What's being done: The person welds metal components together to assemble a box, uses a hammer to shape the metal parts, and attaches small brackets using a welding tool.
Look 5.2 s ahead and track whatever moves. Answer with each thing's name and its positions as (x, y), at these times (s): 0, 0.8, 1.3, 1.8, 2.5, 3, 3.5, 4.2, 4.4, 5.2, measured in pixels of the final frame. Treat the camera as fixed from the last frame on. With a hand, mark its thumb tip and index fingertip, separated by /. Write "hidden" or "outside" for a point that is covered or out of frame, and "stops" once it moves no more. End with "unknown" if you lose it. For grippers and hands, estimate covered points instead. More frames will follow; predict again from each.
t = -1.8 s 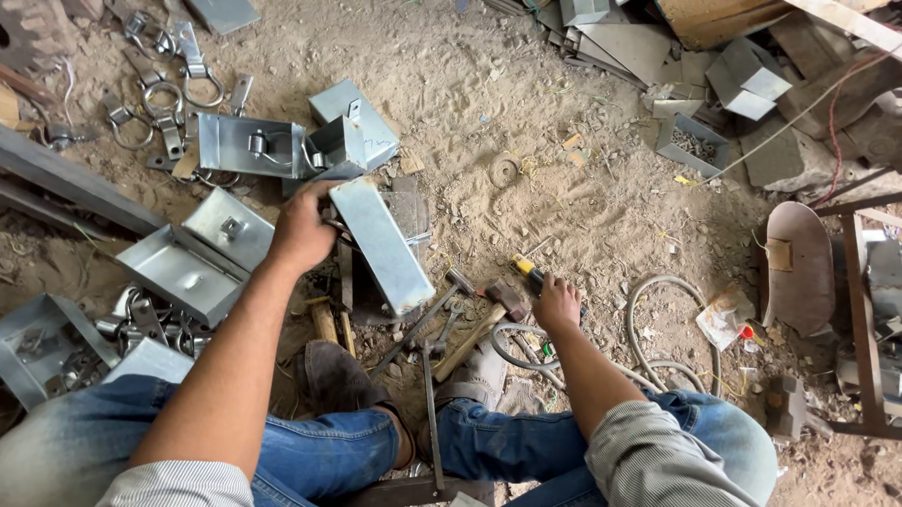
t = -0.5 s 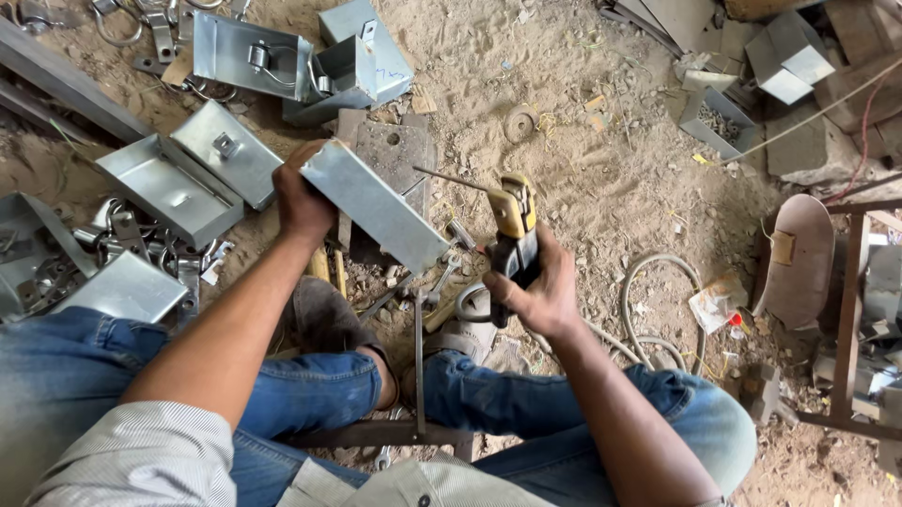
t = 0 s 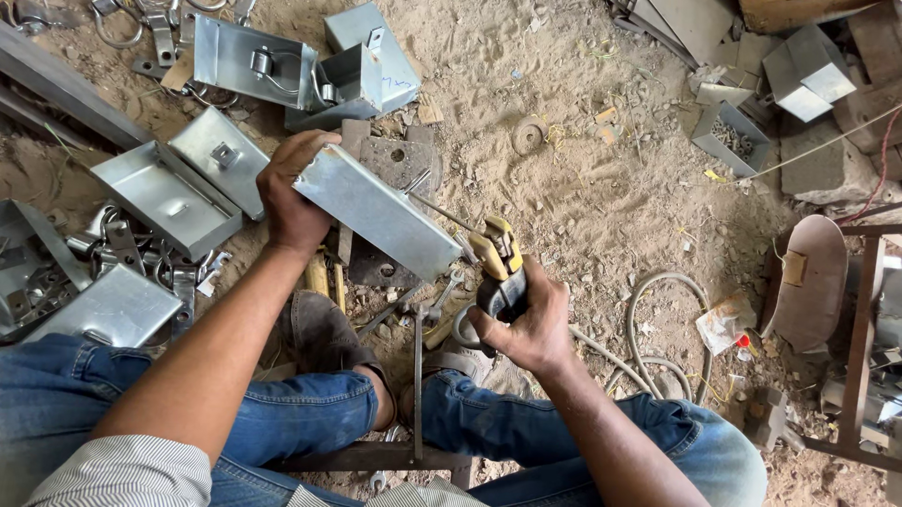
galvanized metal box with protruding tab: (378, 213) (378, 212) (378, 213) (377, 215) (375, 214) (375, 215) (376, 214) (374, 214) (375, 214) (361, 204)
left hand: (337, 164)/(335, 136) (340, 163)/(337, 140) (339, 164)/(337, 139) (340, 164)/(335, 140) (338, 161)/(334, 140) (333, 159)/(333, 138) (337, 162)/(333, 140) (332, 158)/(332, 137) (332, 159)/(332, 136) (318, 140)/(316, 124)

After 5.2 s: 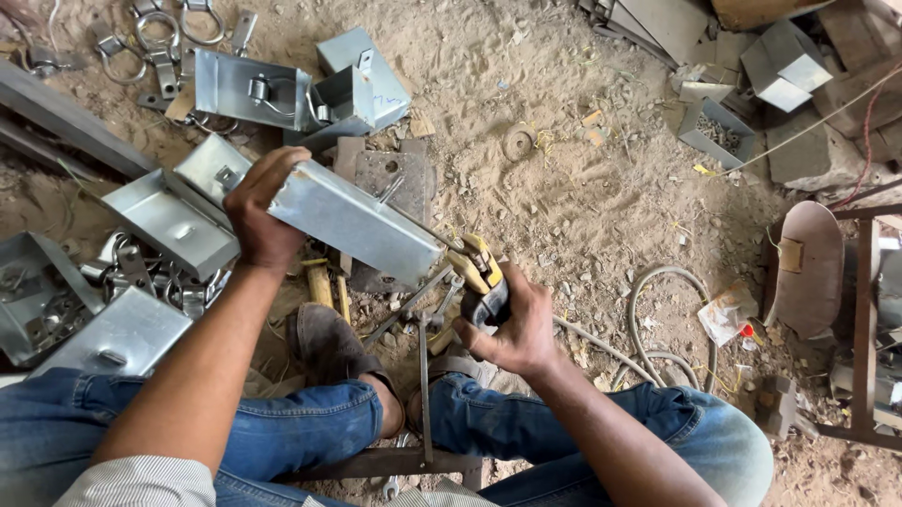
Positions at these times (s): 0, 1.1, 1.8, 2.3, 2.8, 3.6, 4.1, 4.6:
yellow and black welding electrode holder: (485, 287) (480, 285) (474, 281) (473, 281) (477, 283) (478, 268) stops

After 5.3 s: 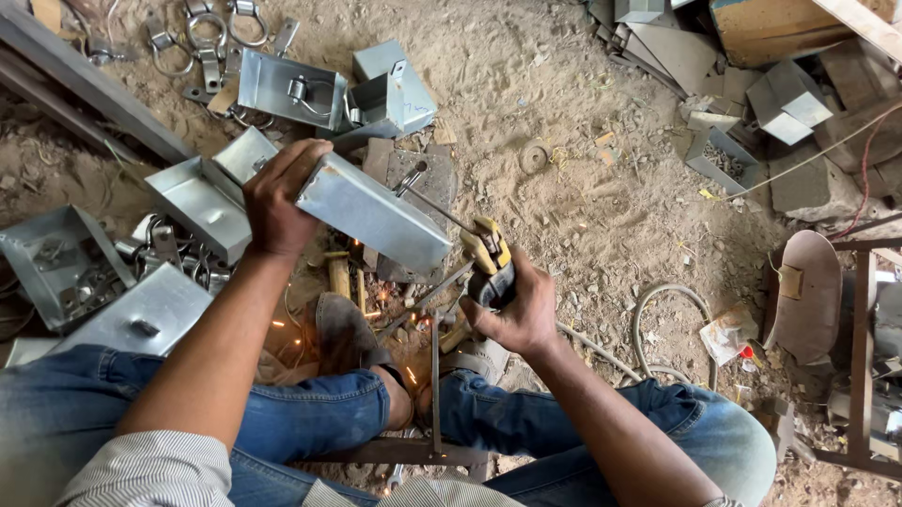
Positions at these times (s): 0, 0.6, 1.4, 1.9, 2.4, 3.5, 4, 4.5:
galvanized metal box with protruding tab: (374, 213) (377, 215) (374, 215) (374, 214) (373, 212) (375, 214) (370, 214) (379, 231)
yellow and black welding electrode holder: (492, 268) (487, 268) (488, 262) (485, 262) (483, 258) (496, 267) (514, 264) (539, 256)
left hand: (332, 164)/(326, 143) (333, 167)/(327, 142) (325, 169)/(323, 145) (332, 168)/(324, 143) (325, 181)/(318, 147) (323, 170)/(322, 142) (328, 233)/(325, 141) (356, 262)/(321, 135)
right hand: (468, 298)/(490, 267) (465, 302)/(488, 275) (463, 299)/(489, 266) (464, 299)/(486, 268) (463, 298)/(484, 264) (469, 302)/(491, 269) (485, 297)/(508, 264) (504, 283)/(529, 259)

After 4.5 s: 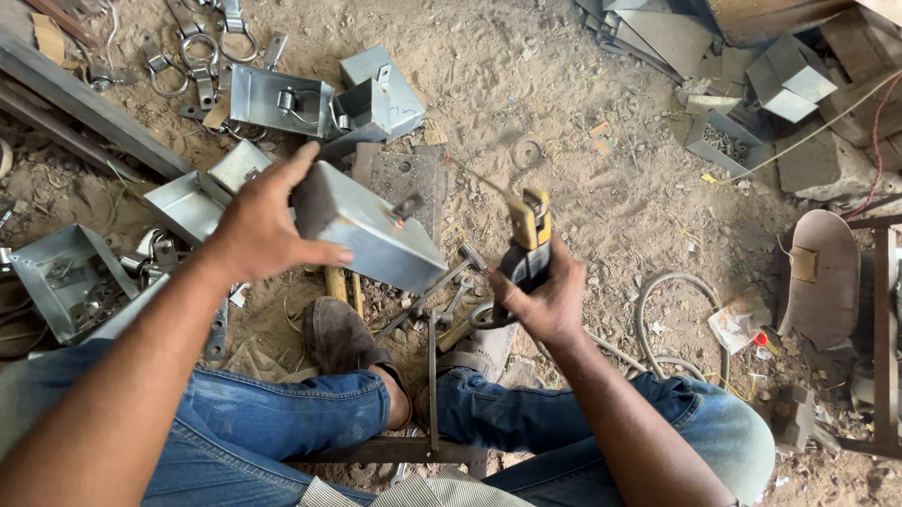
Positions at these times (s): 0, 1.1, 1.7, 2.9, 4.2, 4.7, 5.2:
galvanized metal box with protruding tab: (369, 230) (390, 191) (387, 189) (384, 192) (387, 186) (389, 174) (380, 187)
yellow and black welding electrode holder: (527, 246) (487, 250) (489, 248) (484, 249) (487, 241) (503, 229) (547, 238)
left hand: (347, 261)/(308, 141) (363, 237)/(394, 216) (362, 242)/(390, 217) (362, 242)/(388, 216) (364, 237)/(391, 209) (367, 221)/(378, 187) (368, 256)/(373, 180)
right hand: (493, 274)/(519, 250) (457, 286)/(484, 265) (461, 286)/(486, 265) (455, 284)/(477, 264) (459, 277)/(480, 251) (474, 261)/(498, 239) (509, 264)/(534, 244)

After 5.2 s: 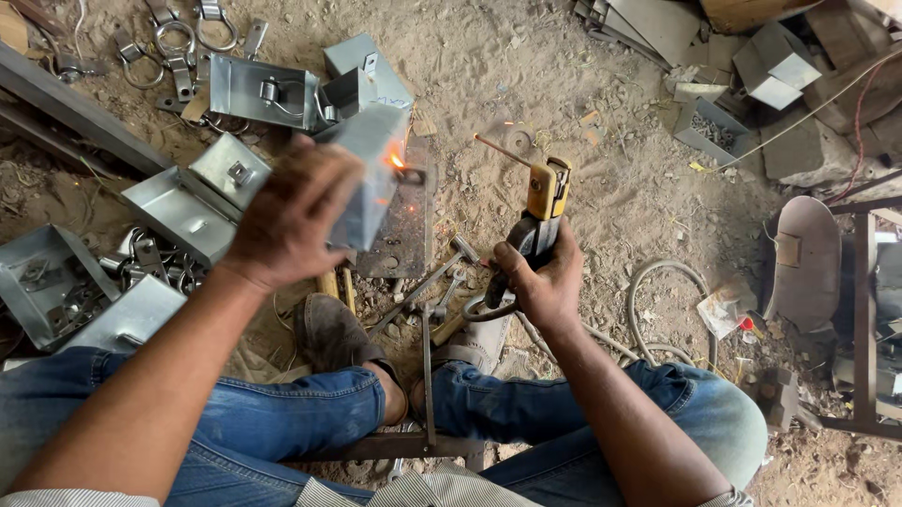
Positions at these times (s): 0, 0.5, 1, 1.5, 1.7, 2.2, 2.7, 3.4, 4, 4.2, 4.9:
galvanized metal box with protruding tab: (366, 172) (345, 167) (396, 175) (396, 197) (409, 201) (403, 189) stops
yellow and black welding electrode holder: (537, 221) (551, 223) (536, 229) (531, 231) (502, 244) (500, 246) (531, 241) (534, 249) (545, 243) (542, 245) (535, 240)
left hand: (357, 244)/(359, 165) (337, 213)/(268, 114) (356, 233)/(321, 136) (355, 245)/(333, 152) (364, 244)/(345, 146) (363, 237)/(333, 142) (287, 233)/(263, 186) (36, 320)/(32, 301) (76, 301)/(67, 285) (102, 305)/(80, 270) (105, 297)/(98, 292)
right hand: (500, 248)/(525, 227) (513, 251)/(538, 231) (497, 257)/(525, 235) (489, 259)/(517, 238) (469, 271)/(496, 248) (466, 276)/(494, 248) (497, 262)/(522, 249) (502, 268)/(525, 258) (511, 264)/(535, 256) (509, 263)/(535, 252) (497, 257)/(531, 247)

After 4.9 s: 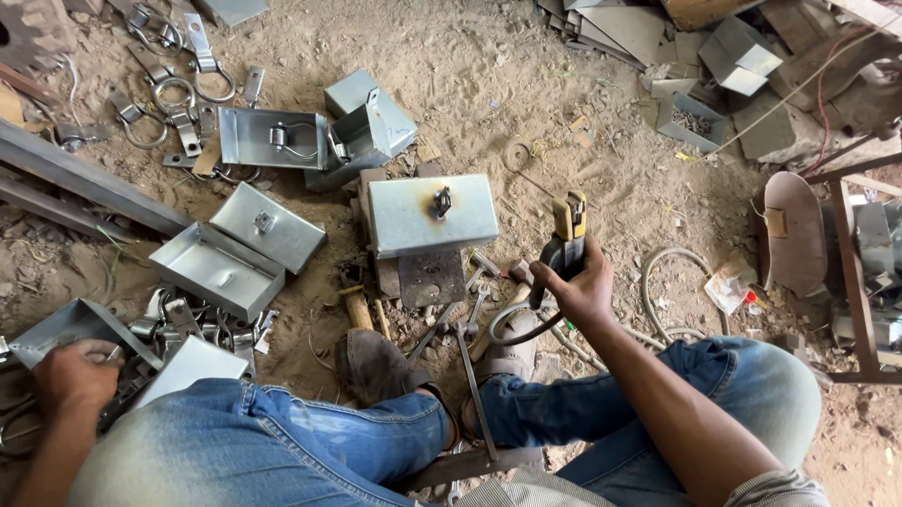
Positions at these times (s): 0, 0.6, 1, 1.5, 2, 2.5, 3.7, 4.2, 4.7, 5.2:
yellow and black welding electrode holder: (565, 246) (602, 235) (570, 221) (549, 233) (545, 244) (545, 248) (541, 247) (535, 249) stops
small metal bracket with hole: (104, 355) (38, 285) (345, 242) (406, 254) (411, 254) (401, 254) (411, 250) (401, 245) (398, 243) (374, 235)
left hand: (120, 357)/(112, 353) outside (334, 250)/(340, 247) (403, 262)/(409, 257) (415, 269)/(412, 254) (409, 270)/(386, 246) (409, 265)/(407, 253) (404, 258)/(385, 255) (408, 263)/(393, 255) (363, 232)/(361, 237)
right hand: (531, 268)/(560, 254) (579, 258)/(581, 248) (542, 238)/(549, 232) (516, 260)/(531, 252) (510, 273)/(526, 262) (510, 275)/(527, 262) (508, 277)/(525, 266) (503, 283)/(520, 263) stops

